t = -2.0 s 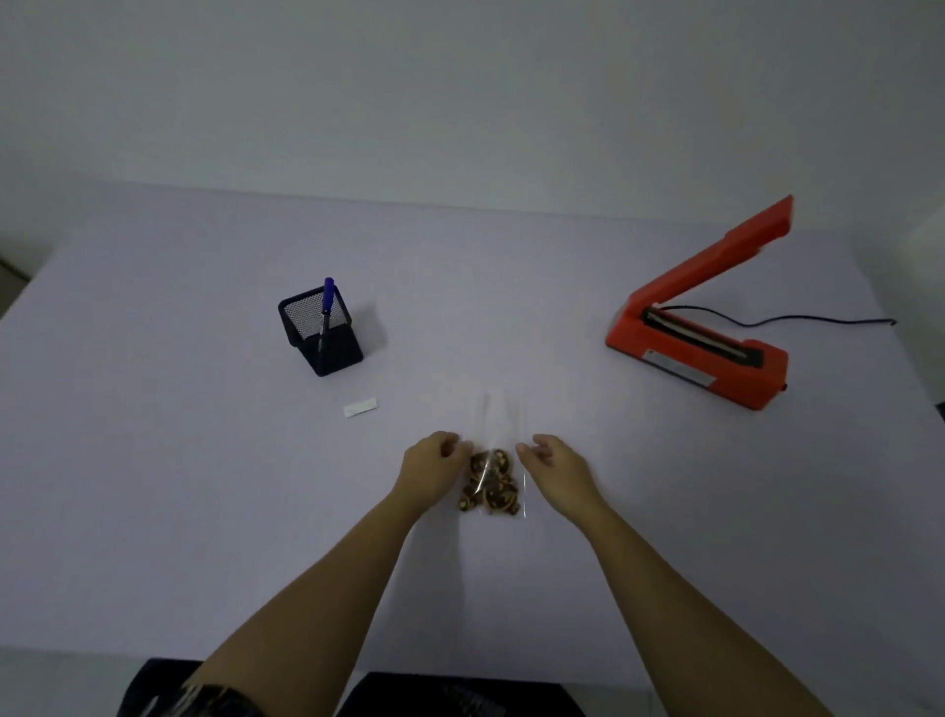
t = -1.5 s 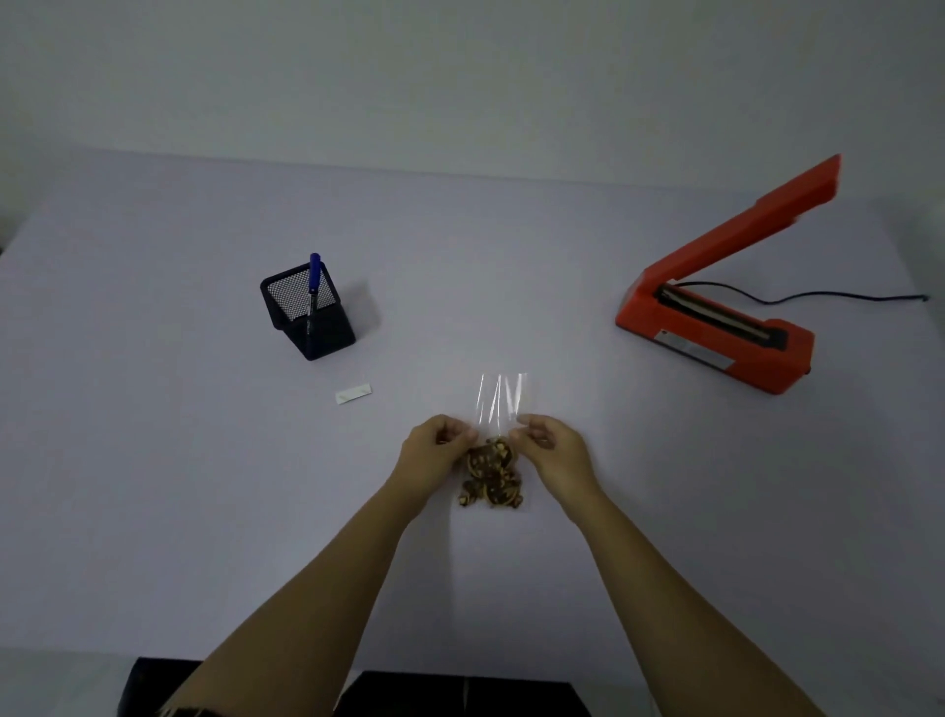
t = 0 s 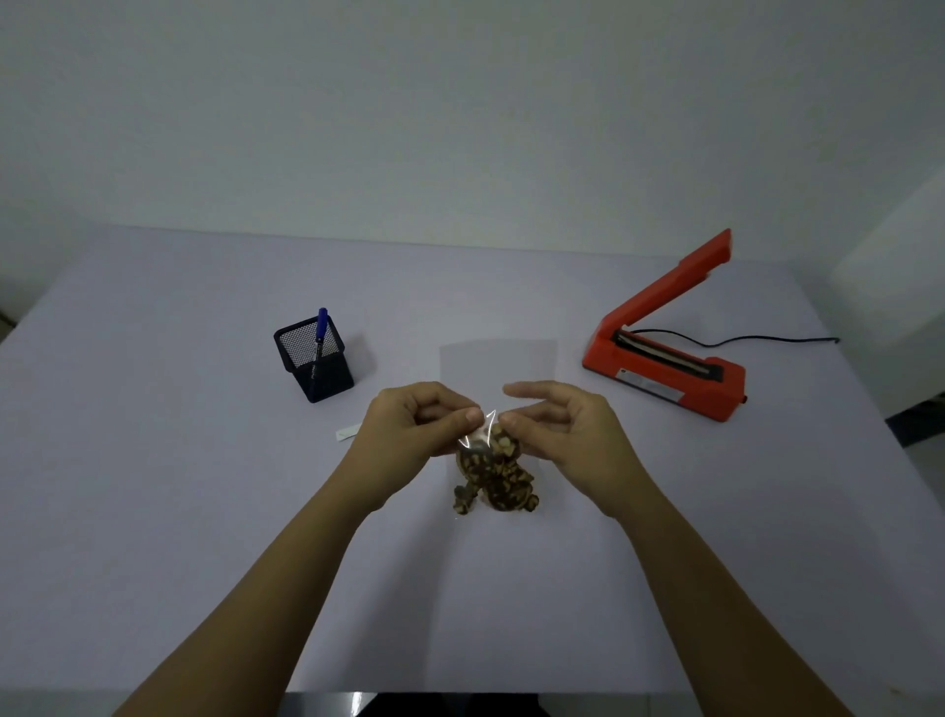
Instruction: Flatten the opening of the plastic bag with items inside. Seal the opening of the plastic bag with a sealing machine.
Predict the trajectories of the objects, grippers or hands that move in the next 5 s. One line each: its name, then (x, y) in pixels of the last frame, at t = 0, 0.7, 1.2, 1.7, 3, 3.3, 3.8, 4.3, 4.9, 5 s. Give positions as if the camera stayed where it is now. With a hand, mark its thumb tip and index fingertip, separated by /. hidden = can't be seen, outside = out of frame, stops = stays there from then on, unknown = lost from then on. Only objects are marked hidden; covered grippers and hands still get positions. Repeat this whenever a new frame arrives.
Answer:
clear plastic bag with brown items: (496, 448) (477, 510) (478, 504) (476, 503) (473, 498) (473, 499) (473, 497) (487, 520) stops
left hand: (473, 416)/(479, 417) (466, 486)/(466, 489) (468, 481)/(445, 443) (466, 478)/(462, 483) (456, 469)/(460, 435) (448, 478)/(468, 469) (457, 469)/(466, 434) (489, 430)/(497, 396) (608, 384)/(586, 340) (609, 384)/(595, 344)
right hand: (503, 420)/(500, 396) (486, 488)/(484, 485) (497, 483)/(508, 452) (498, 475)/(486, 472) (502, 471)/(492, 440) (508, 482)/(484, 472) (498, 472)/(492, 434) (530, 436)/(536, 403) (700, 426)/(757, 403) (693, 425)/(745, 399)

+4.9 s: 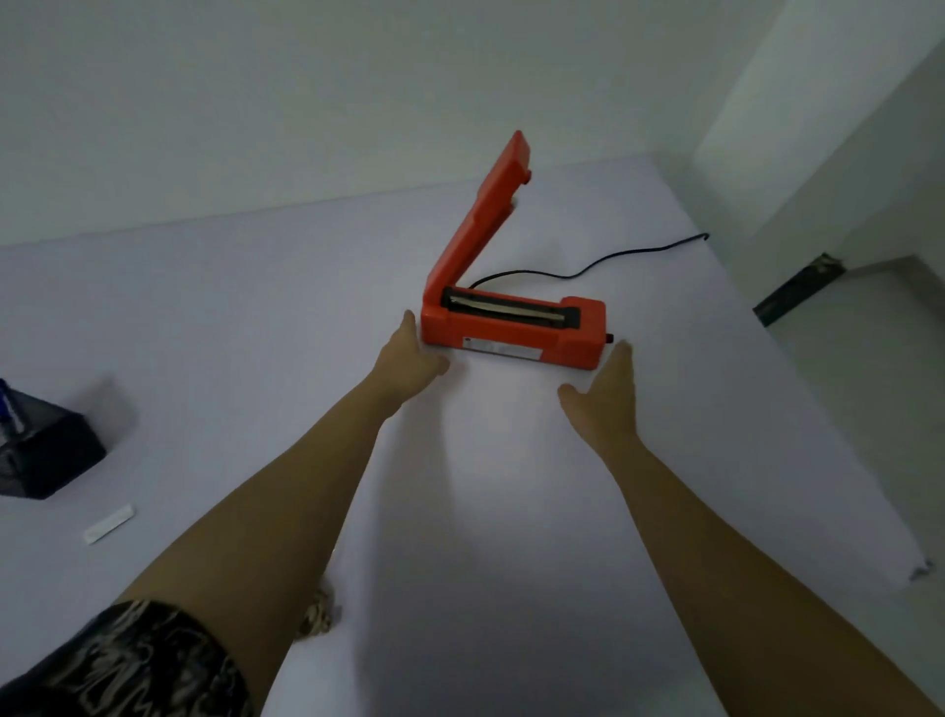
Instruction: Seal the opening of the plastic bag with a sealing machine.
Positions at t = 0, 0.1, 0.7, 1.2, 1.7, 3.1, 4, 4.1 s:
clear plastic bag with brown items: (316, 608) (316, 608) (316, 608) (316, 608) (295, 564) (498, 497) (500, 473) (501, 471)
red heat sealing machine: (512, 325) (513, 325) (510, 389) (515, 416) stops
left hand: (443, 366)/(411, 311) (445, 365)/(426, 313) (428, 433)/(415, 374) (344, 450)/(329, 391) (249, 523)/(251, 537) (478, 442)/(496, 468) (482, 428)/(487, 452) (482, 426)/(488, 449)
right hand: (563, 387)/(621, 343) (555, 388)/(609, 340) (558, 463)/(607, 405) (563, 510)/(600, 479) (310, 515)/(327, 514) (593, 400)/(578, 411) (503, 264)/(508, 223) (532, 279)/(536, 238)

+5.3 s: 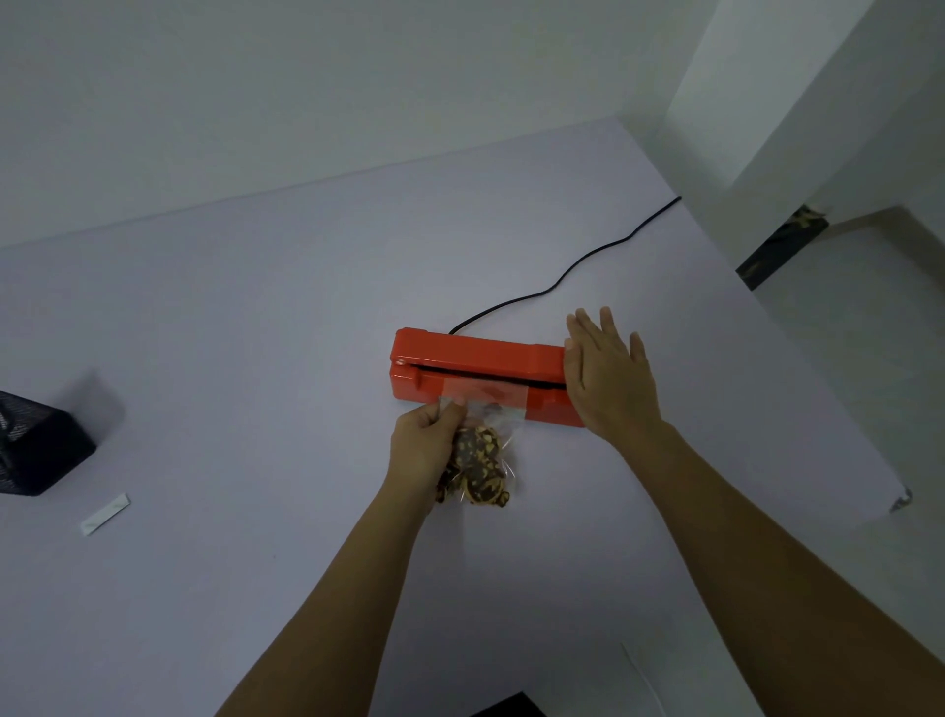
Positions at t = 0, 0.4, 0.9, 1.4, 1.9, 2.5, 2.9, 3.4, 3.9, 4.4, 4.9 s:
clear plastic bag with brown items: (481, 446) (483, 448) (484, 449) (487, 448) (489, 445) (485, 440) (485, 437) (493, 432) (498, 436) (382, 499) (266, 553)
left hand: (460, 400)/(476, 419) (463, 401)/(480, 420) (465, 402)/(481, 423) (467, 399)/(483, 421) (469, 398)/(487, 419) (463, 401)/(479, 420) (455, 394)/(460, 420) (471, 374)/(480, 387) (472, 383)/(492, 389) (345, 453)/(371, 450) (225, 522)/(240, 528)
right hand: (573, 342)/(575, 314) (579, 344)/(576, 316) (584, 346)/(578, 316) (580, 343)/(581, 313) (555, 329)/(561, 264) (317, 240)/(325, 124) (578, 333)/(581, 315) (582, 364)/(590, 335) (589, 353)/(607, 325) (410, 465)/(401, 459) (287, 516)/(280, 522)

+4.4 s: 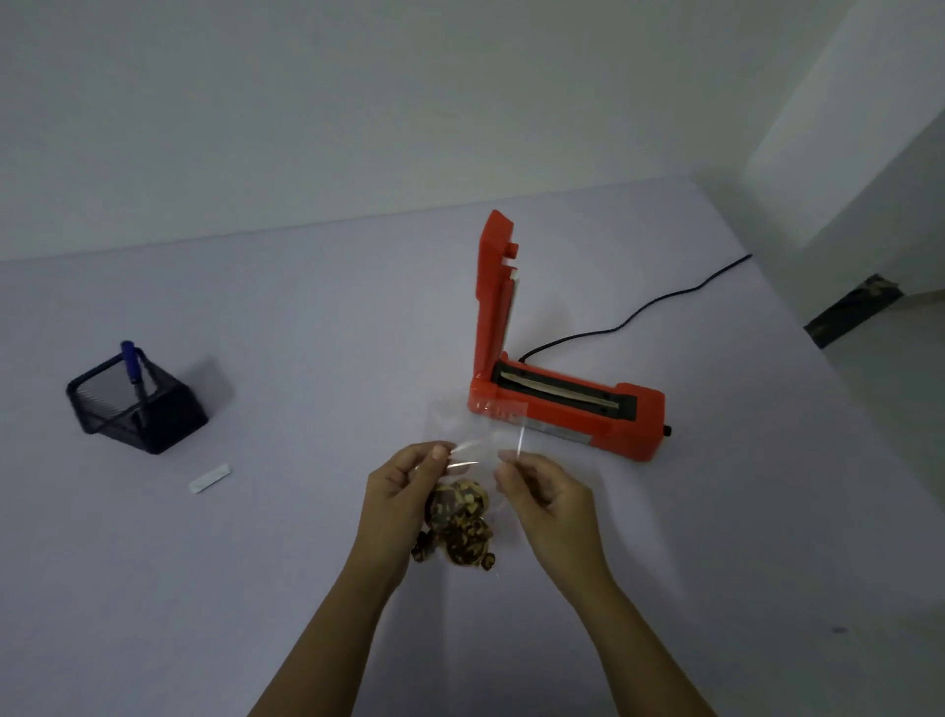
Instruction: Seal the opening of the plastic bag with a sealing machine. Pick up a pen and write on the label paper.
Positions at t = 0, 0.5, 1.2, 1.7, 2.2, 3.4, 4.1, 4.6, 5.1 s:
clear plastic bag with brown items: (465, 497) (338, 535) (339, 530) (340, 530) (329, 544) stops
blue marker pen: (137, 381) (137, 381) (137, 381) (137, 381) (137, 381) (137, 381) (26, 338) (8, 412) outside
small blue pen cap: hidden hidden hidden hidden hidden hidden (39, 388) (25, 441) (5, 511)
left hand: (433, 451)/(456, 451) (313, 501)/(323, 509) (306, 497)/(305, 493) (303, 493)/(300, 487) (269, 486)/(268, 481) (69, 354)/(62, 341) outside outside outside
right hand: (493, 468)/(487, 462) (366, 504)/(360, 508) (365, 487)/(380, 478) (372, 476)/(385, 470) (364, 463)/(384, 441) (187, 421)/(196, 392) (52, 350)/(71, 318) (19, 433)/outside (12, 502)/outside

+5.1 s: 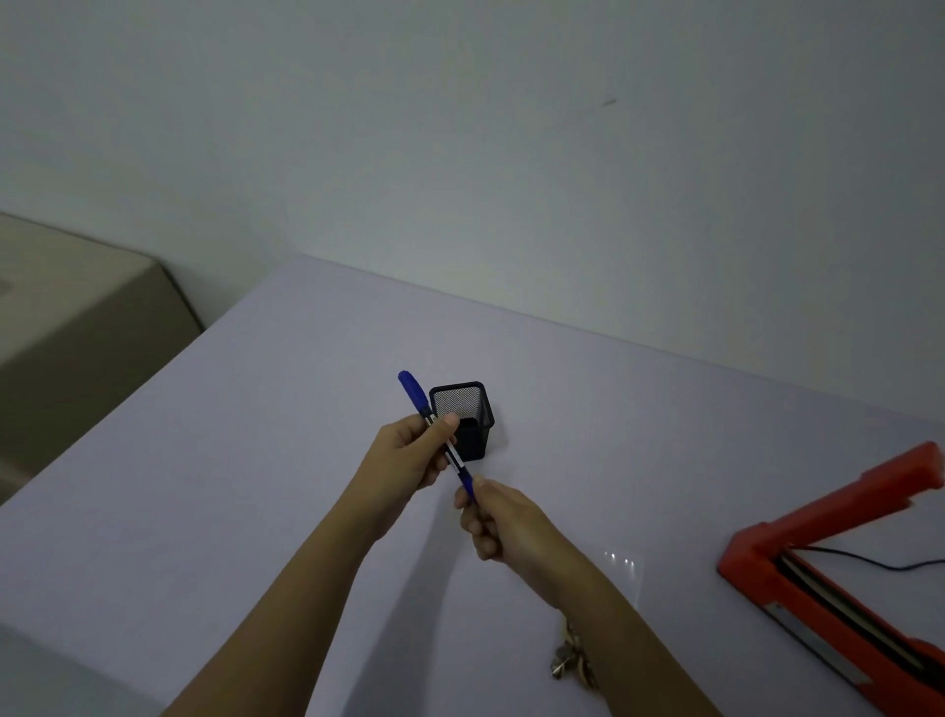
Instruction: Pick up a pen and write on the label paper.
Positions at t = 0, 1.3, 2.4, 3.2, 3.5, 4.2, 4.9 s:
blue marker pen: (439, 433) (538, 455) (553, 504) (556, 515) (558, 516) (558, 519) (529, 520)
small blue pen cap: (468, 486) (495, 493) (374, 543) stops
left hand: (451, 414)/(459, 441) (509, 475)/(501, 484) (383, 530)/(355, 506) (467, 541)/(467, 526) (477, 507)/(474, 494) (474, 518)/(486, 511) (473, 529)/(483, 518)
right hand: (470, 481)/(449, 511) (523, 449)/(502, 482) (506, 491)/(506, 499) (517, 488)/(519, 495) (517, 490)/(521, 497) (519, 492)/(521, 499) (495, 497)/(500, 499)

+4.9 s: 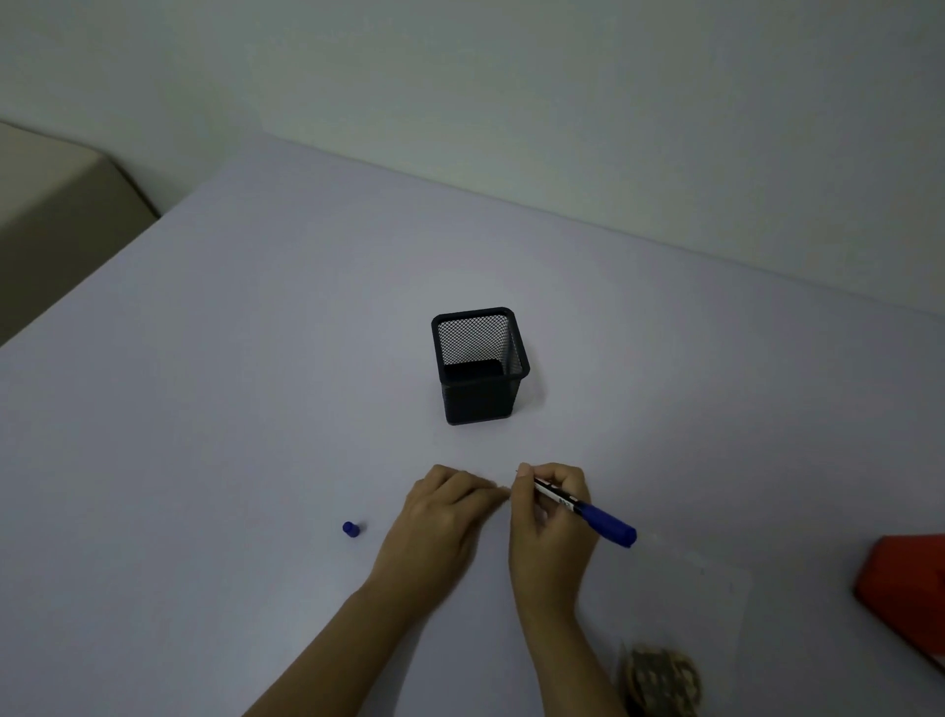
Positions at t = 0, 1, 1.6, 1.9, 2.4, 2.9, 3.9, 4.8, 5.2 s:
blue marker pen: (574, 506) (535, 515) (544, 511) (545, 509) (543, 513) (531, 522) (521, 521) (514, 524) (524, 523)
left hand: (492, 511)/(506, 493) (485, 495)/(482, 486) stops
right hand: (525, 470)/(533, 476) (485, 495)/(489, 501) (488, 489)/(495, 497) (491, 487)/(497, 497) (496, 488)/(501, 499) (491, 494)/(494, 511) (489, 497)/(488, 517) (491, 498)/(486, 517) (499, 491)/(497, 508)

